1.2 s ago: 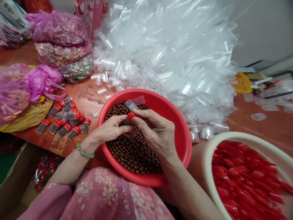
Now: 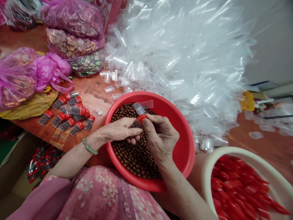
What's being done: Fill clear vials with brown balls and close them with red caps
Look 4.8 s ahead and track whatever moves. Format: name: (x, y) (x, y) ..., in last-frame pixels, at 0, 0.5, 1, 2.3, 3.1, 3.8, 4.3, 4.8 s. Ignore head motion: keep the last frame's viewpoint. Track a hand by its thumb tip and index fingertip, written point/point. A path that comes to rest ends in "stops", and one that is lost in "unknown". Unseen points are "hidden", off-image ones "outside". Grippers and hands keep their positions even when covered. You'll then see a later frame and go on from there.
clear plastic vial: (136, 125) (136, 127) (137, 127) (137, 127) (136, 126) (134, 131) (139, 146) hidden
red cap: (142, 119) (142, 122) (143, 122) (142, 123) (140, 122) (138, 122) (140, 136) hidden
right hand: (144, 120)/(145, 118) (143, 123)/(145, 121) (126, 135)/(140, 115) (139, 128)/(139, 117) (125, 137)/(139, 114) (124, 131)/(138, 113) (127, 143)/(138, 131) (145, 126)/(144, 113)

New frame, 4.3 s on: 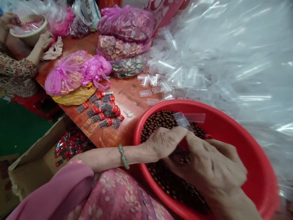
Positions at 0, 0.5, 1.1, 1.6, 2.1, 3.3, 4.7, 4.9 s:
clear plastic vial: (180, 119) (180, 119) (182, 112) (203, 138) (176, 133) (175, 131) (206, 137) (195, 134)
clear plastic vial: (185, 124) (185, 124) (186, 117) (216, 142) (269, 133) (200, 148) hidden hidden
left hand: (187, 134)/(179, 145) (111, 93)/(115, 105) (136, 98)/(135, 92) (184, 141)/(191, 133) (173, 141)/(175, 130) (171, 140)/(179, 136) (213, 150)/(207, 138) (199, 154)/(204, 137)
right hand: (161, 147)/(187, 134) (194, 134)/(195, 120) (182, 124)/(187, 118) (208, 147)/(212, 132) (241, 131)/(242, 123) (193, 156)/(185, 139) (188, 143)/(190, 124) (203, 145)/(204, 123)

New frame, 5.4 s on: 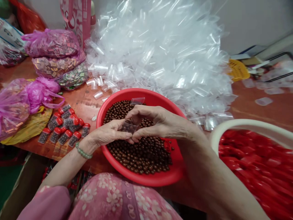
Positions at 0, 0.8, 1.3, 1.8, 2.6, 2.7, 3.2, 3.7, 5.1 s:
clear plastic vial: (129, 128) (128, 126) (128, 123) (134, 129) (123, 125) (120, 124) (122, 122) (121, 120) (117, 124)
red cap: hidden hidden hidden hidden hidden (152, 110) (142, 101) (121, 113) (121, 115)
left hand: (138, 137)/(139, 134) (135, 136)/(138, 129) (134, 134)/(139, 124) (145, 136)/(144, 131) (116, 105)/(131, 123) (113, 104)/(131, 120) (126, 126)/(132, 117) (131, 125)/(134, 124) (119, 108)/(126, 123)
right hand: (132, 136)/(127, 124) (131, 132)/(141, 127) (145, 137)/(143, 109) (144, 158)/(161, 108) (153, 113)/(150, 111) (154, 112)/(150, 109) (141, 105)/(136, 98) (123, 113)/(120, 112) (123, 119)/(119, 112)

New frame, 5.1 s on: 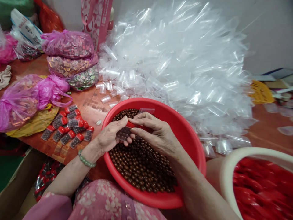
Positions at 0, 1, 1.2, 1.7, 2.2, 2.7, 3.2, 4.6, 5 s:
clear plastic vial: (123, 133) (126, 133) (125, 134) (123, 136) (121, 138) hidden hidden hidden hidden
red cap: (130, 125) (129, 123) (128, 123) (125, 126) (122, 128) hidden hidden hidden hidden
left hand: (129, 117)/(133, 133) (124, 113)/(133, 135) (125, 113)/(136, 133) (126, 116)/(127, 129) (118, 122)/(128, 132) (72, 115)/(70, 110) (131, 137)/(132, 122) (145, 144)/(144, 136) (143, 150)/(147, 136)
right hand: (131, 129)/(128, 121) (117, 142)/(123, 118) (117, 137)/(123, 118) (116, 138)/(123, 127) (116, 142)/(119, 122) (143, 130)/(142, 121) (141, 137)/(138, 127) (140, 141)/(140, 132) (142, 143)/(148, 134)

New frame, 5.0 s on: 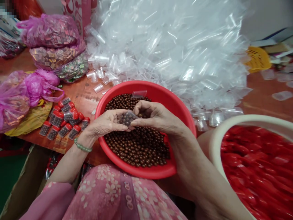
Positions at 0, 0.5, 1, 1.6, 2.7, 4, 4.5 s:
clear plastic vial: (128, 119) (127, 115) (127, 115) (127, 120) (125, 122) (122, 119) (120, 117)
red cap: hidden hidden (157, 121) (158, 112) (136, 119) (129, 112) (126, 111)
left hand: (132, 131)/(137, 118) (130, 126)/(132, 112) (136, 124)/(135, 118) (133, 133)/(135, 117) (134, 134)/(135, 126) (135, 125)/(132, 122) (130, 119)/(128, 122)
right hand: (130, 124)/(138, 115) (132, 120)/(136, 112) (158, 120)/(152, 118) (157, 122)/(154, 122) (138, 124)/(134, 119) (129, 115)/(128, 109) (121, 122)/(125, 106)

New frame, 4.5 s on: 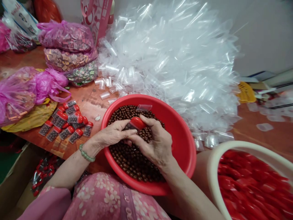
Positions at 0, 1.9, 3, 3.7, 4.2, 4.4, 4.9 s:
clear plastic vial: (145, 108) (143, 107) (137, 129) (132, 124) (133, 122) (133, 120) (136, 129)
left hand: (144, 132)/(138, 134) (65, 102)/(67, 107) (115, 126)/(120, 124) (137, 131)/(142, 126) (139, 130)/(139, 126) (138, 128)/(140, 124) (137, 138)/(141, 132)
right hand: (130, 132)/(137, 117) (144, 111)/(142, 105) (130, 132)/(134, 131) (130, 128)/(131, 131) (143, 119)/(137, 120) (144, 119)/(139, 119) (141, 135)/(136, 125)

